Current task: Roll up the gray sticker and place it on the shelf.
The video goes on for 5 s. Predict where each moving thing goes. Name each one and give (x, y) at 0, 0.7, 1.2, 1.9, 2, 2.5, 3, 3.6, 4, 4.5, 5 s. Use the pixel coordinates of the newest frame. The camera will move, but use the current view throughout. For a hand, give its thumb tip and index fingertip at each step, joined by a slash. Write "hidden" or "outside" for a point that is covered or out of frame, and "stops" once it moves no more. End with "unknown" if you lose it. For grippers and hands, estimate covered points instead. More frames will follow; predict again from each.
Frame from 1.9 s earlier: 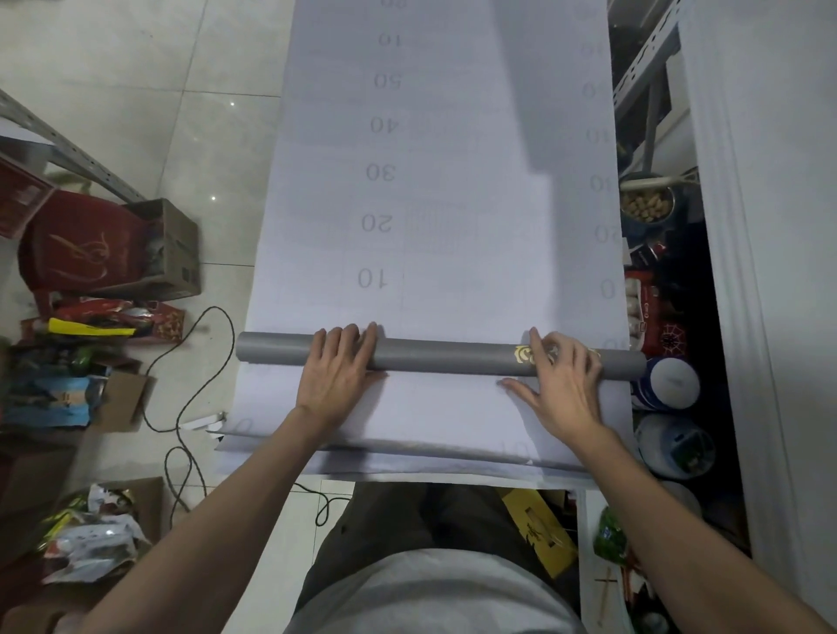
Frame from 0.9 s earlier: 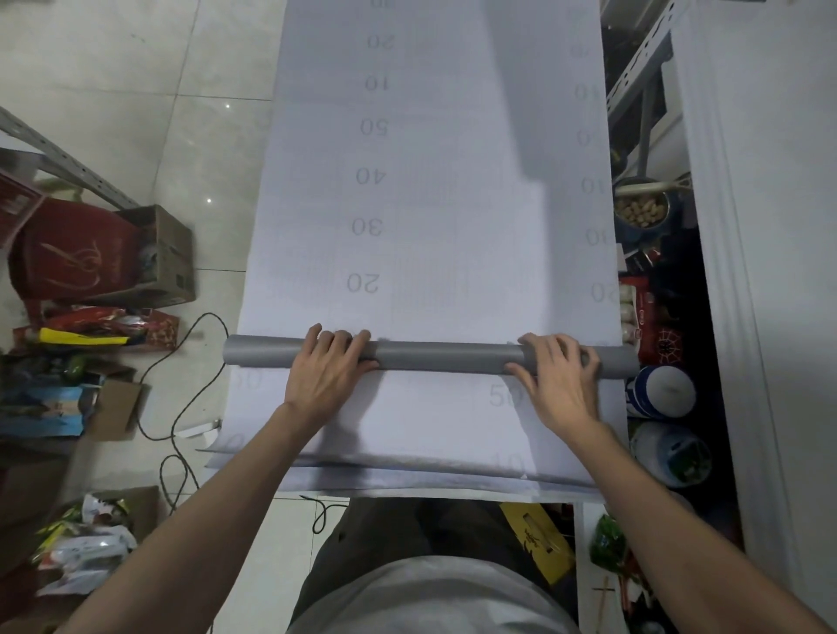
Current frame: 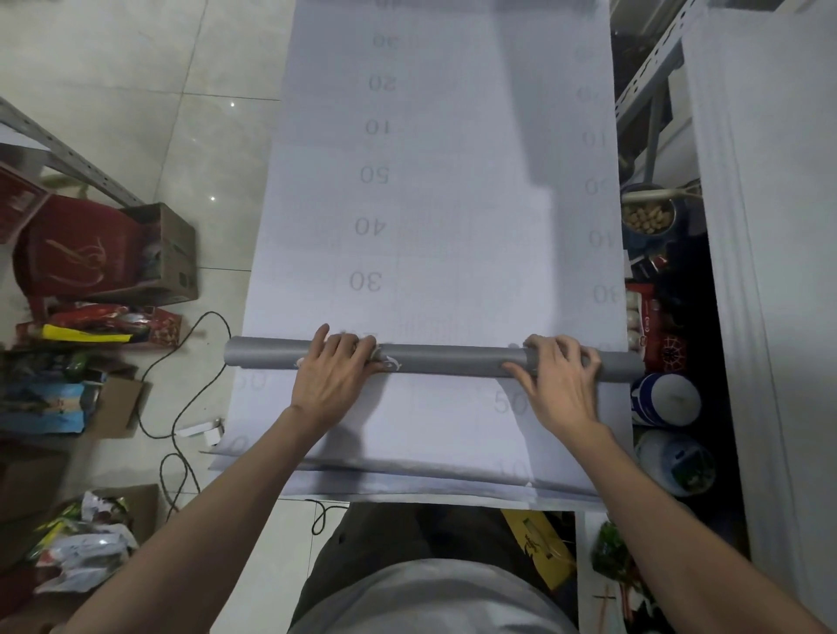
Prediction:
gray sticker sheet with gold ornament: (435, 359) (432, 344) stops
left hand: (380, 357)/(361, 343) (377, 358)/(361, 321) (368, 353)/(354, 316) (380, 360)/(357, 325) (379, 353)/(356, 321) (370, 344)/(358, 323) (376, 356)/(358, 326) (379, 346)/(361, 321) (378, 344)/(361, 321) (378, 353)/(360, 322) (377, 355)/(353, 323)
right hand: (510, 363)/(531, 348) (507, 370)/(524, 339) (506, 363)/(525, 334) (500, 368)/(523, 336) (502, 364)/(523, 333) (506, 351)/(524, 329) (494, 364)/(515, 339) (502, 355)/(522, 329) stops

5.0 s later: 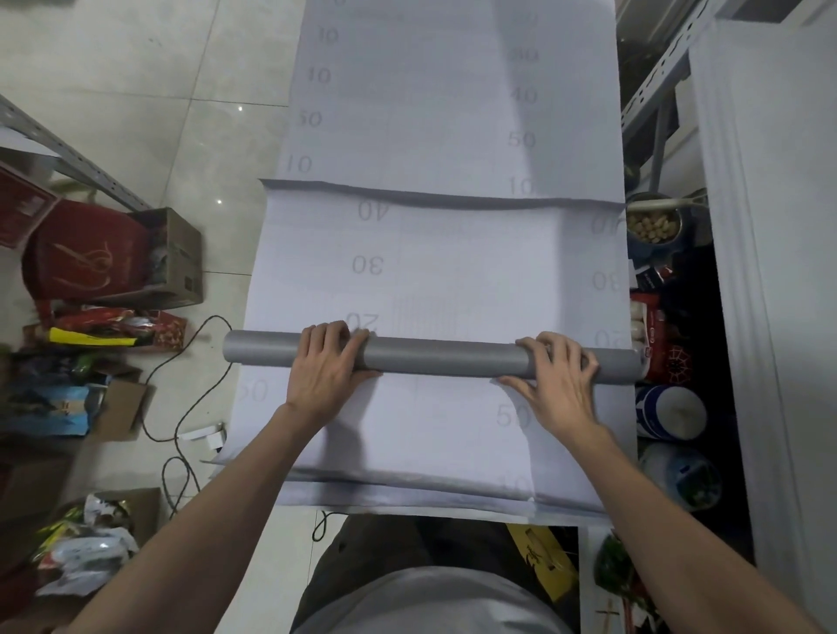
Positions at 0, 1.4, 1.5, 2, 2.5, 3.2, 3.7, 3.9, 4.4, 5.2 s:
gray sticker sheet with gold ornament: (434, 356) (446, 349) (446, 349) (447, 352) (449, 357) (454, 362) (681, 402) outside outside outside
left hand: (379, 366)/(356, 332) (392, 360)/(367, 327) (398, 368)/(368, 324) (391, 368)/(366, 331) (379, 368)/(356, 345) (376, 346)/(364, 323) (571, 314)/(570, 272) (765, 439)/(758, 381) outside outside
right hand: (502, 379)/(525, 347) (507, 356)/(524, 333) (498, 367)/(522, 332) (502, 368)/(529, 330) (515, 364)/(538, 341) (532, 366)/(550, 351) (772, 492)/(807, 490) outside outside outside

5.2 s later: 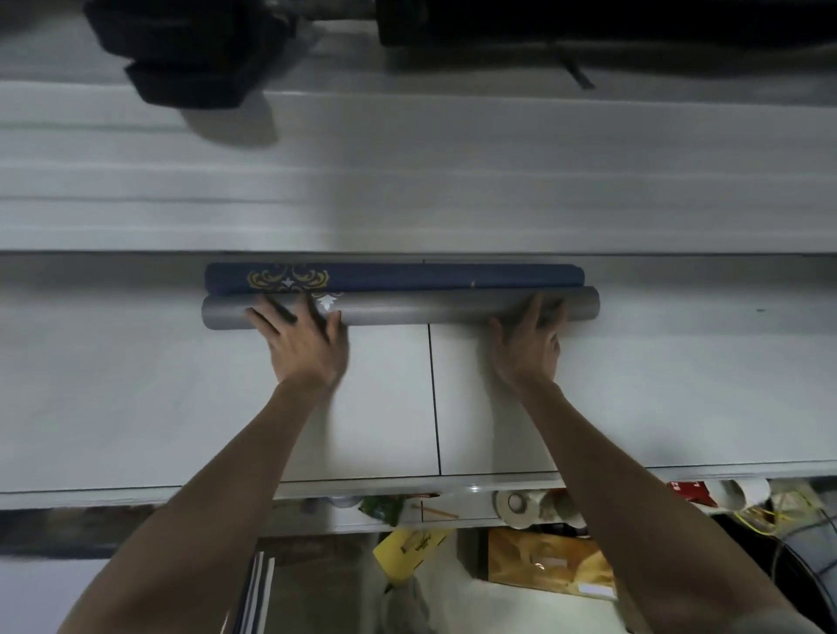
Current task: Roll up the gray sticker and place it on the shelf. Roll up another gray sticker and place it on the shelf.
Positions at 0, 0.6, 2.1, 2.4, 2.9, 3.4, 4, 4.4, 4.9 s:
left hand: (336, 317)/(308, 301) (181, 589)/(169, 579) outside outside outside outside outside outside outside
right hand: (493, 319)/(541, 296) (279, 495)/(280, 473) outside outside outside outside outside outside outside

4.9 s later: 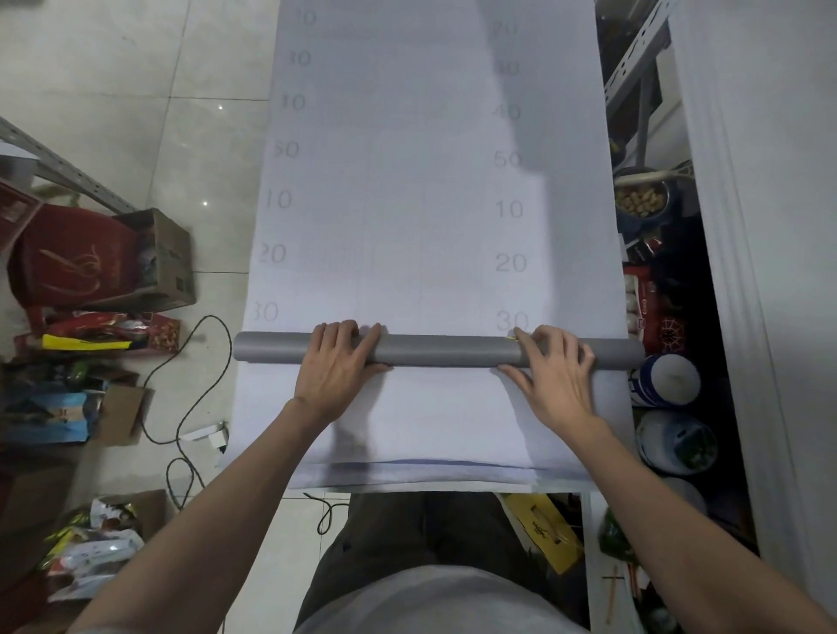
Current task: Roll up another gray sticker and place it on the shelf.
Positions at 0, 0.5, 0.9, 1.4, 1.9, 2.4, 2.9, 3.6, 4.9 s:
left hand: (388, 359)/(367, 328) (379, 354)/(362, 327) (376, 356)/(359, 325) (376, 348)/(356, 327) (375, 345)/(355, 335) (375, 350)/(354, 326) (372, 358)/(351, 330) (375, 348)/(352, 336) (373, 350)/(358, 332)
right hand: (504, 366)/(521, 338) (513, 362)/(531, 337) (508, 365)/(532, 334) (517, 352)/(539, 334) (515, 350)/(537, 336) (514, 353)/(532, 332) (511, 360)/(531, 333) (518, 344)/(540, 334) (513, 352)/(530, 333)

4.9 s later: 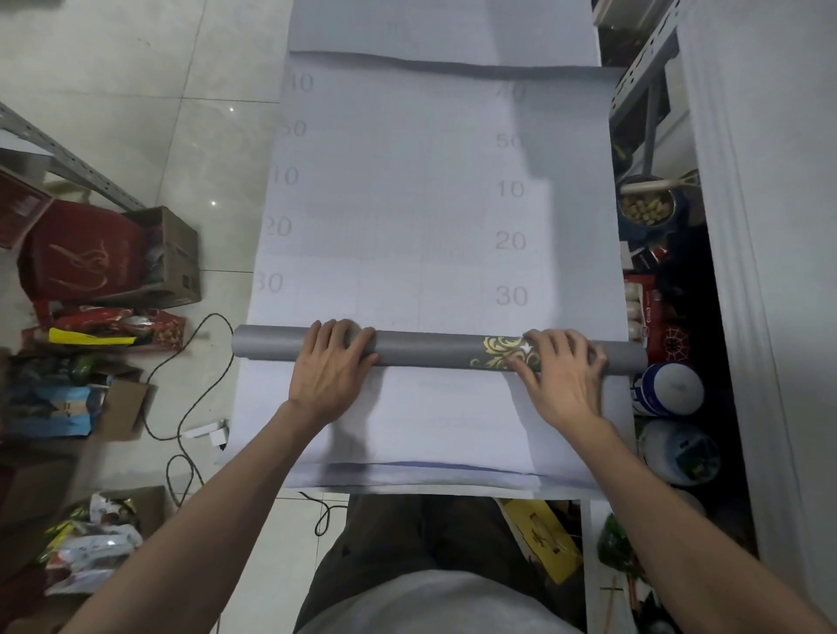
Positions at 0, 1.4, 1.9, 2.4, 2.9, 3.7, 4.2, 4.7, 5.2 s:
gray sticker sheet with gold ornament: (439, 350) (443, 337) stops
left hand: (375, 351)/(360, 333) (386, 355)/(358, 314) (377, 351)/(358, 320) (377, 335)/(357, 317) (371, 340)/(352, 323) (377, 341)/(362, 322) (380, 351)/(353, 324) (375, 355)/(356, 320) (379, 348)/(358, 327)
right hand: (514, 356)/(532, 338) (508, 356)/(526, 325) (504, 353)/(525, 325) (515, 336)/(536, 313) (513, 341)/(533, 320) (508, 336)/(526, 318) (501, 347)/(522, 318) (502, 349)/(524, 316) (509, 344)/(528, 320)

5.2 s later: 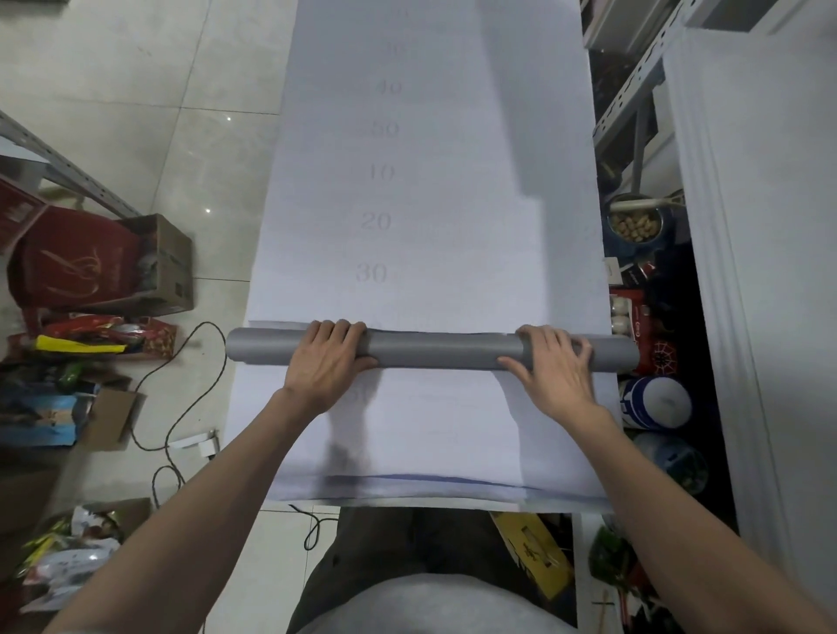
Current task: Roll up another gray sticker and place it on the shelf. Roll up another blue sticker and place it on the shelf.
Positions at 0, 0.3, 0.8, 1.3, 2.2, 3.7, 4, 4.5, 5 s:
gray sticker sheet with gold ornament: (433, 349) (436, 347) (440, 348) (625, 441) outside outside hidden hidden hidden
blue sticker sheet with white backing: (432, 170) (432, 170) (432, 170) (432, 170) (432, 170) (432, 170) (419, 563) (424, 505) (429, 452)
left hand: (374, 360)/(354, 338) (371, 347)/(364, 319) (371, 335)/(367, 303) (552, 382)/(571, 332) outside (464, 477)/(460, 451) (359, 486)/(360, 469) (334, 458)/(352, 443) (361, 429)/(354, 407)
right hand: (502, 357)/(521, 334) (504, 345)/(521, 332) (523, 371)/(542, 357) (713, 556)/(758, 547) outside (574, 527)/(578, 501) (489, 488)/(488, 475) (512, 462)/(498, 438) (502, 433)/(506, 407)

